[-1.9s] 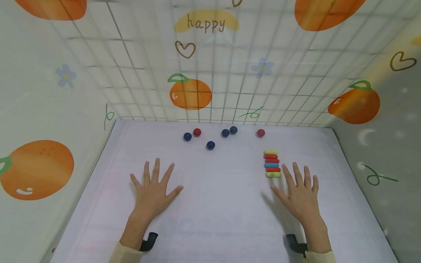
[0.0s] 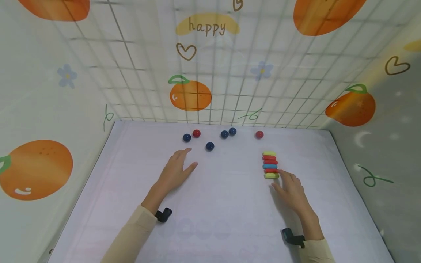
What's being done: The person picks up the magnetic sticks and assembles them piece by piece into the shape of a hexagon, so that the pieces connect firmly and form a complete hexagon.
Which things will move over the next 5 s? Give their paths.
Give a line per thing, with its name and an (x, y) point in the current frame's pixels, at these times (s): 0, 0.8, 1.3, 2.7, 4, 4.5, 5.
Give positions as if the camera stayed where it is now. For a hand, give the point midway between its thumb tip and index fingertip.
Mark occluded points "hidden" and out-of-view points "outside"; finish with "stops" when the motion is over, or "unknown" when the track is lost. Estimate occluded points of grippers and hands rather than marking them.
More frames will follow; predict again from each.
dark blue magnetic ball: (210, 147) (210, 147) (210, 146) (197, 158) (174, 165) (174, 166) (170, 168)
yellow-green magnetic stick: (271, 176) (271, 176) (271, 177) (238, 171) (187, 161) (185, 161) (181, 164)
left hand: (193, 156) (209, 143) (210, 145) (197, 158) (175, 165) (174, 166) (177, 166)
right hand: (273, 177) (274, 178) (274, 179) (240, 173) (190, 161) (186, 160) (183, 163)

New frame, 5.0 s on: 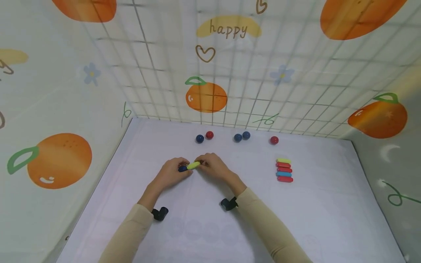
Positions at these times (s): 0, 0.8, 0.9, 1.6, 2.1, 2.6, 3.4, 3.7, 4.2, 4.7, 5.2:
dark blue magnetic ball: (246, 135) (246, 135) (246, 135) (246, 135) (247, 135) (249, 135) (235, 145) (226, 149) (209, 155) (200, 159) (197, 162)
right hand: (195, 164) (198, 161) (203, 157) (242, 136) (247, 134) (247, 135) (234, 145) (225, 149) (208, 155) (199, 159) (197, 161)

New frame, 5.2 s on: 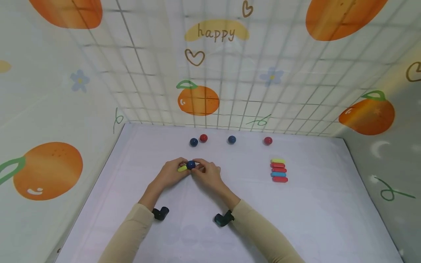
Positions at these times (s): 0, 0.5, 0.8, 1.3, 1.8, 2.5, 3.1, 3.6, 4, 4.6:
red magnetic stick: (280, 179) (280, 179) (280, 179) (280, 179) (280, 179) (280, 179) (280, 180) (280, 181) (272, 183) (245, 175)
right hand: (192, 164) (197, 165) (207, 168) (225, 171) (248, 181) (277, 181) (282, 179) (280, 181) (272, 183) (244, 176)

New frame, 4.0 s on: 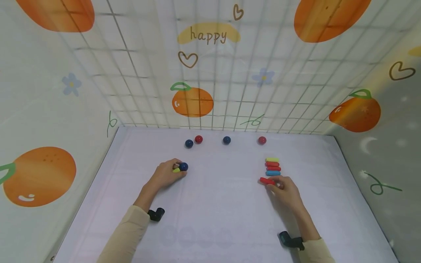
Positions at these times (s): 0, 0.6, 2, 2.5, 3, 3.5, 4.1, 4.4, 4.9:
red magnetic stick: (267, 181) (240, 175) (199, 160) (194, 162) (191, 164) stops
right hand: (267, 181) (239, 175) (199, 160) (194, 162) (191, 164) (188, 165) (205, 156) (216, 149) (224, 142)

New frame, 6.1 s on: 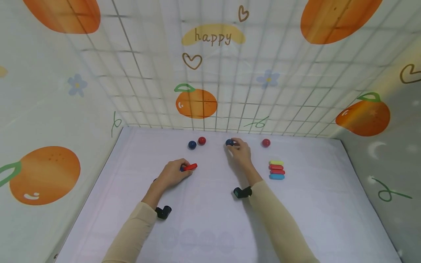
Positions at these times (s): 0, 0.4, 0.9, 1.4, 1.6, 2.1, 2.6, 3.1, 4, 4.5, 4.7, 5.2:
dark blue magnetic ball: (230, 143) (225, 147) (213, 155) (205, 159) (203, 161) (201, 163) (197, 165) stops
right hand: (228, 142) (224, 147) (212, 154) (204, 159) (202, 160) (200, 162) (197, 164) (198, 165) (228, 168) (251, 179) (260, 182) (279, 178)

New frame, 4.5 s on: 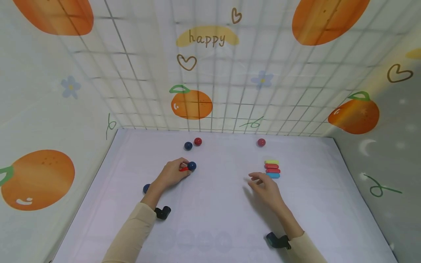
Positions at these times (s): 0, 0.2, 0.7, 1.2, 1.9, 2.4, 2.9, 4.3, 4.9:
light blue magnetic stick: (273, 175) (273, 175) (273, 175) (272, 177) (272, 178) (261, 179) (241, 172) (204, 161) (201, 163)
right hand: (247, 179) (256, 181) (274, 177) (274, 178) (274, 180) (262, 179) (243, 173) (206, 161) (203, 162)

